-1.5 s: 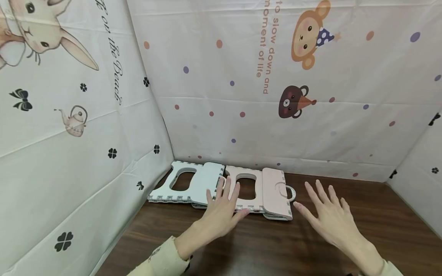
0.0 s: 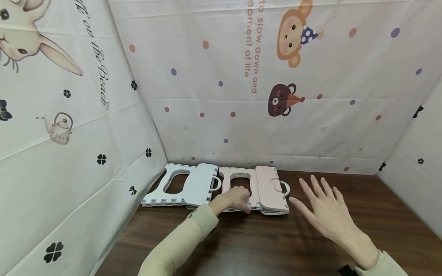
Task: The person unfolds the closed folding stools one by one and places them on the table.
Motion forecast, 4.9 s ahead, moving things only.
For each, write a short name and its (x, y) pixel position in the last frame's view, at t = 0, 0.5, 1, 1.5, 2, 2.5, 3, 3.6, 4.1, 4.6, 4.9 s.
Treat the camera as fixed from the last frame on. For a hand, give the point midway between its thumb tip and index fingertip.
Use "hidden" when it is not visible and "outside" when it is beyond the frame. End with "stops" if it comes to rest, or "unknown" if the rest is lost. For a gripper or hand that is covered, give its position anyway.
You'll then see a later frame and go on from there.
pink folding stool: (255, 189) (268, 180) (287, 175) (302, 174) (315, 171) (324, 171) stops
left hand: (249, 211) (264, 203) (288, 201) (307, 202) (324, 202) (334, 200) (337, 200) (338, 199) (335, 198) stops
right hand: (300, 191) (303, 188) (318, 177) (324, 171) (326, 169) (331, 169) (335, 169) (359, 159) (379, 156) (348, 140) (342, 147)

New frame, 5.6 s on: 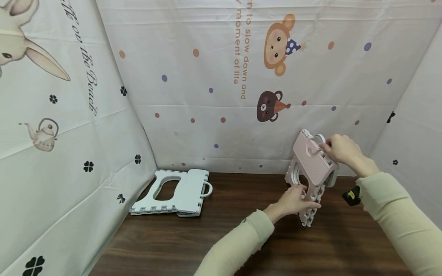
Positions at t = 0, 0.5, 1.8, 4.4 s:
left hand: (317, 202) (300, 201) (300, 202) (310, 202)
right hand: (328, 149) (328, 149) (329, 149) (324, 197)

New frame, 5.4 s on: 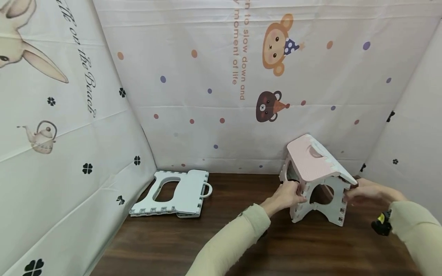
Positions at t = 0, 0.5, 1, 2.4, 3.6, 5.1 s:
pink folding stool: (318, 177) (319, 178) (321, 179) (322, 180) (326, 181) (330, 182)
left hand: (307, 200) (310, 200) (317, 153) (323, 165) (289, 168) (166, 210)

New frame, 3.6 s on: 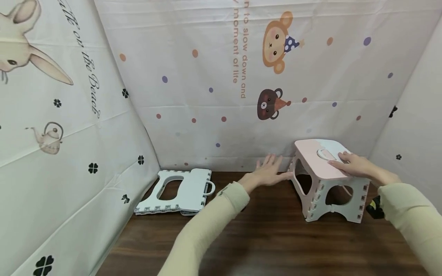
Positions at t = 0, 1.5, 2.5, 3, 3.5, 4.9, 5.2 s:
light blue folding stool: (176, 192) (179, 190) (181, 184) (179, 178) (177, 174) (207, 174) (215, 173)
left hand: (291, 165) (170, 207) (172, 198) (175, 192) (174, 188) (206, 189) (215, 189)
right hand: (340, 158) (332, 153) (318, 154) (320, 153) (321, 153) (318, 150) (317, 149)

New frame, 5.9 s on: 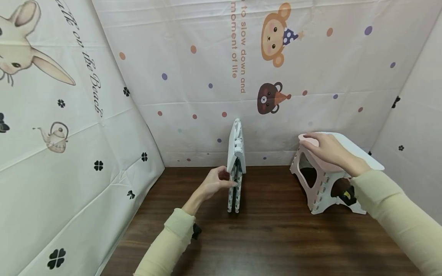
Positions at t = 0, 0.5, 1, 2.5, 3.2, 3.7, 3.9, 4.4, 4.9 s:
light blue folding stool: (236, 166) (242, 167) (246, 168) (245, 170) (245, 170) (245, 170) (247, 171) (246, 175) (243, 174)
left hand: (237, 181) (244, 182) (248, 184) (244, 190) (248, 187) (244, 186) (240, 185) (229, 191) unknown
right hand: (305, 138) (286, 132) (255, 133) (251, 136) (251, 187) (254, 191) (261, 191) (268, 192) unknown

